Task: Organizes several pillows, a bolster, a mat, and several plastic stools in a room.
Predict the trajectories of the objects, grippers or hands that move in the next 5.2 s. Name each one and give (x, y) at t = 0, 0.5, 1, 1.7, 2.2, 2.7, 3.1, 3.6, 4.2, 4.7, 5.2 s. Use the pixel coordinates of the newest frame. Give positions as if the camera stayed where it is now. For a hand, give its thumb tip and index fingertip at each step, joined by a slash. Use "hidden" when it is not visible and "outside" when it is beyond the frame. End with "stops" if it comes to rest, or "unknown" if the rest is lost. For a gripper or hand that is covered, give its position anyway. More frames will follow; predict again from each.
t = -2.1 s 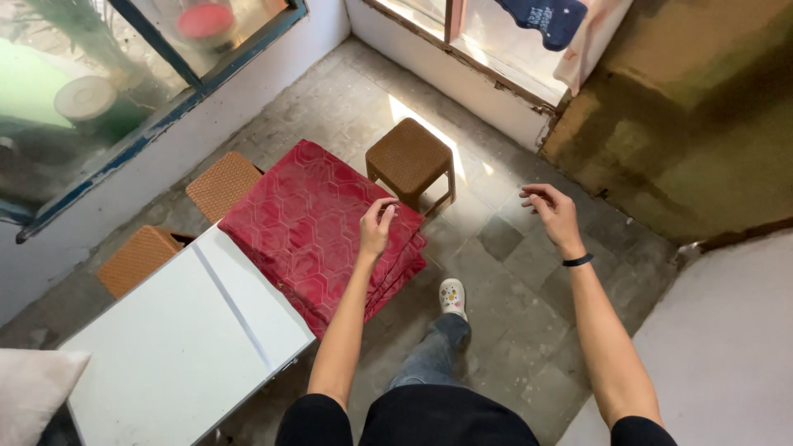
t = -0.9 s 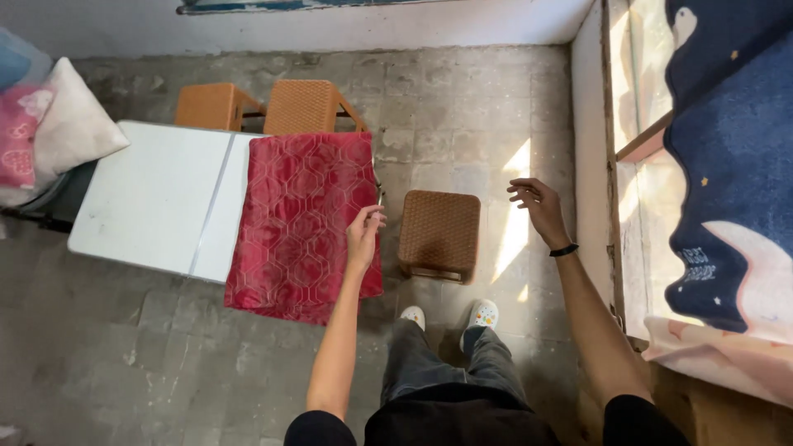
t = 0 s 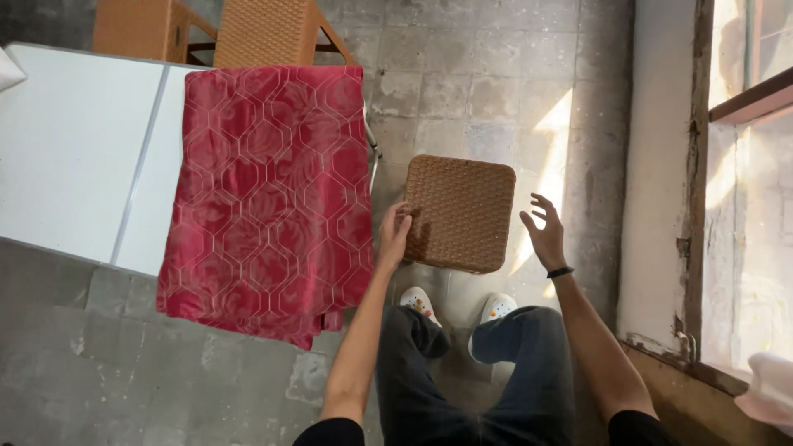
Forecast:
brown woven plastic stool: (458, 213) (463, 211) (485, 224) (520, 205) (511, 181) (514, 118) (547, 6) outside outside outside outside
left hand: (409, 217)/(408, 205) (419, 218)/(409, 206) (423, 241)/(407, 216) (423, 240)/(395, 203) (412, 229)/(386, 194) (399, 169)/(383, 136) (434, 59)/(405, 46) outside outside outside outside
right hand: (521, 214)/(532, 196) (498, 221)/(515, 205) (546, 240)/(569, 214) (637, 226)/(669, 173) (643, 195)/(672, 136) (653, 135)/(695, 70) outside outside outside outside outside

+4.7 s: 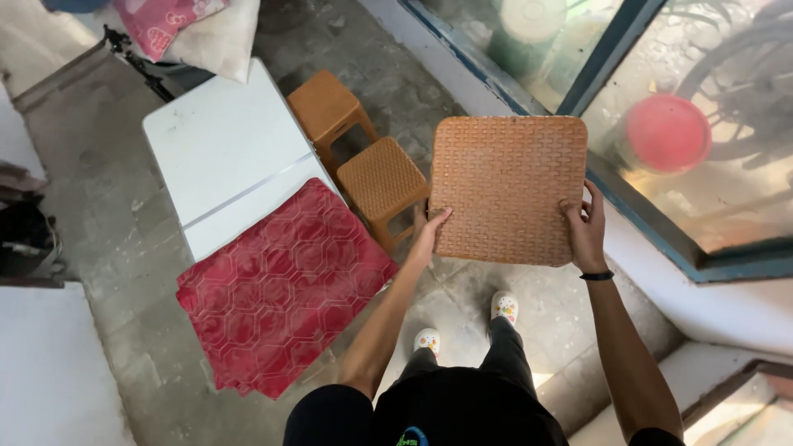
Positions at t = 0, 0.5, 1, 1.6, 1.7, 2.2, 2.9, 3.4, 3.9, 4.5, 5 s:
brown woven plastic stool: (508, 190) (489, 137) (429, 73) (389, 30) (383, 29) (378, 34) (372, 30) (372, 25) (371, 28) outside outside
left hand: (447, 210)/(429, 194) (444, 174)/(424, 166) (395, 108)/(376, 113) (361, 60)/(346, 73) (357, 58)/(342, 72) (351, 63)/(338, 75) (344, 58)/(330, 72) (344, 51)/(332, 65) (342, 56)/(328, 70) (403, 18)/(373, 37) (425, 5)/(393, 21)
right hand: (562, 204)/(580, 180) (542, 128)/(549, 106) (475, 54)/(475, 33) (426, 9)/outside (420, 9)/outside (413, 18)/(414, 4) (408, 14)/(409, 0) (408, 9)/outside (406, 12)/outside outside outside

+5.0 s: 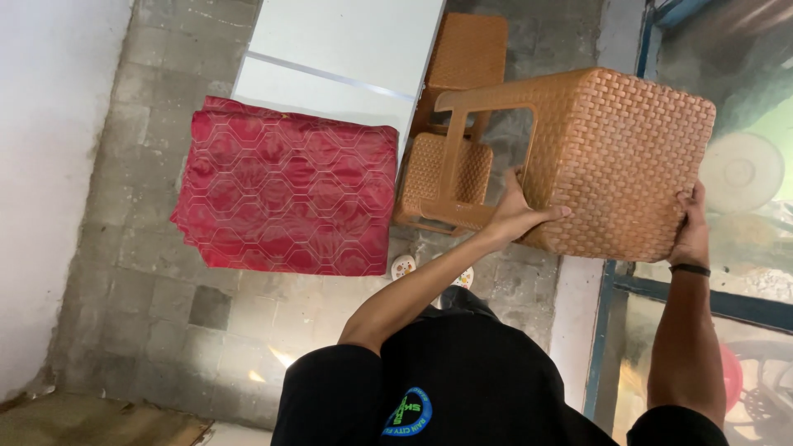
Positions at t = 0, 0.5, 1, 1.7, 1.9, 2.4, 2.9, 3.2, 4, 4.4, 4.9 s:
brown woven plastic stool: (607, 164) (582, 157) (577, 172) (480, 324) (465, 346) (466, 361) (459, 355) (457, 352) (448, 331) (442, 323) (440, 340)
left hand: (569, 211)/(528, 164) (523, 181)/(488, 154) (506, 185)/(485, 162) (409, 363)/(397, 327) (398, 382)/(391, 355) (402, 383)/(396, 360) (397, 378)/(394, 358) (396, 376)/(396, 358) (399, 337)/(397, 327) (398, 326)/(392, 314) (396, 352)/(389, 340)
right hand: (682, 194)/(686, 169) (658, 190)/(668, 164) (645, 213)/(663, 188) (547, 371)/(567, 340) (533, 397)/(552, 365) (527, 410)/(544, 381) (518, 402)/(535, 374) (513, 396)/(530, 368) (491, 356)/(505, 337) (481, 348)/(496, 333) (484, 361)/(505, 344)

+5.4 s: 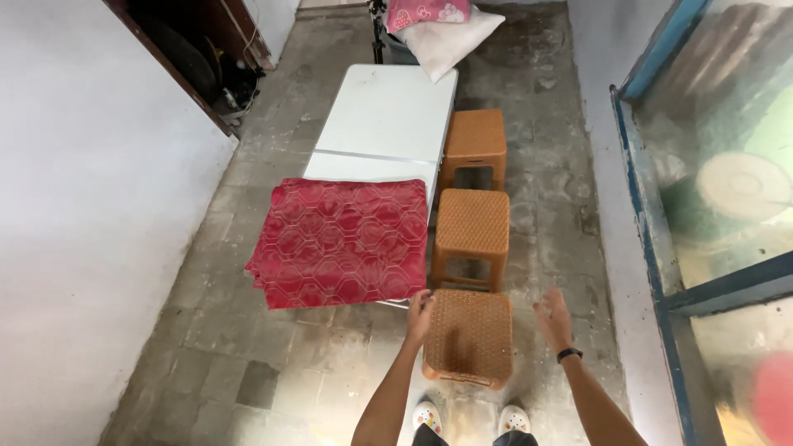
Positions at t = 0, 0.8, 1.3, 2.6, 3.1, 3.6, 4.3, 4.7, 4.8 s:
left hand: (434, 294)/(430, 287) (440, 299)/(438, 291) (449, 297)/(448, 289) (538, 249)/(537, 243) (557, 204)/(553, 200) (550, 110)/(548, 108) (513, 45)/(507, 48) (475, 26)/(469, 30) (466, 18)/(460, 22)
right hand: (534, 302)/(548, 285) (554, 307)/(559, 294) (568, 308)/(571, 297) (643, 244)/(640, 235) (672, 177)/(667, 169) (645, 75)/(640, 70) outside outside outside

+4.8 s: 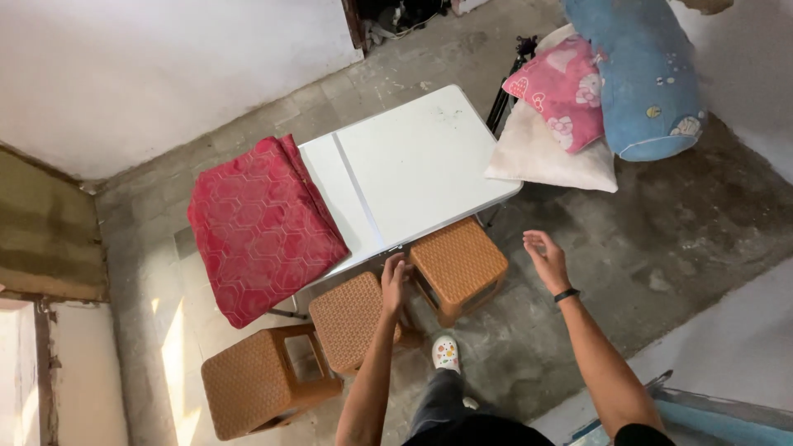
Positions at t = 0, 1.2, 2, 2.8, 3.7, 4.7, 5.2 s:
brown woven plastic stool: (458, 263) (458, 263) (458, 263) (458, 263) (463, 221) (446, 216) (409, 216)
left hand: (401, 260)/(403, 251) (425, 159)/(422, 157) (442, 143)/(439, 142) (438, 161)/(435, 159) (428, 192)/(420, 201) (406, 182)/(400, 191) (369, 195)/(362, 202)
right hand: (525, 241)/(524, 232) (509, 109)/(505, 105) (525, 104)/(521, 100) (518, 112)/(514, 109) (475, 144)/(477, 142) (464, 133)/(466, 132) (444, 145)/(446, 139)

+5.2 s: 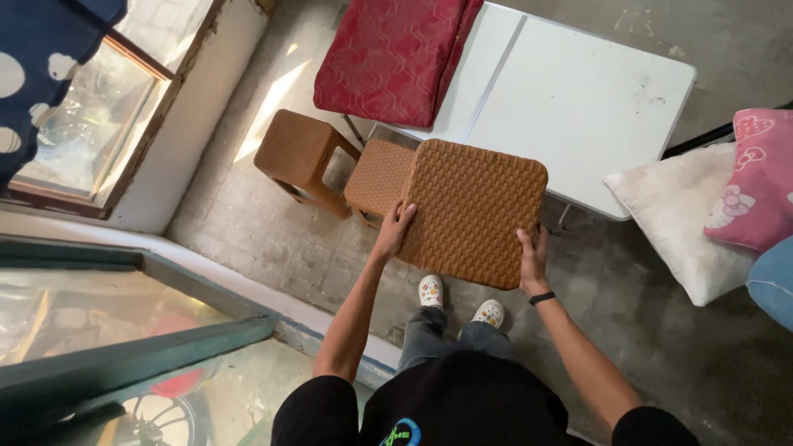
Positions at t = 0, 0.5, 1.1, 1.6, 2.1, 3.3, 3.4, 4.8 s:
brown woven plastic stool: (471, 213) (427, 177) (398, 154) (367, 145) (369, 133) (373, 151) (375, 151) (333, 177)
left hand: (412, 206)/(409, 198) (361, 172)/(363, 167) (332, 137)/(339, 136) (304, 131)/(316, 131) (310, 121)/(320, 122) (328, 138)/(338, 141) (330, 139)/(339, 143) (249, 135)/(262, 135)
right hand: (520, 231)/(538, 218) (470, 194)/(487, 182) (426, 169)/(449, 163) (391, 155)/(417, 151) (392, 138)/(416, 135) (395, 150)/(412, 149) (396, 152)/(412, 151) (355, 160)/(372, 156)

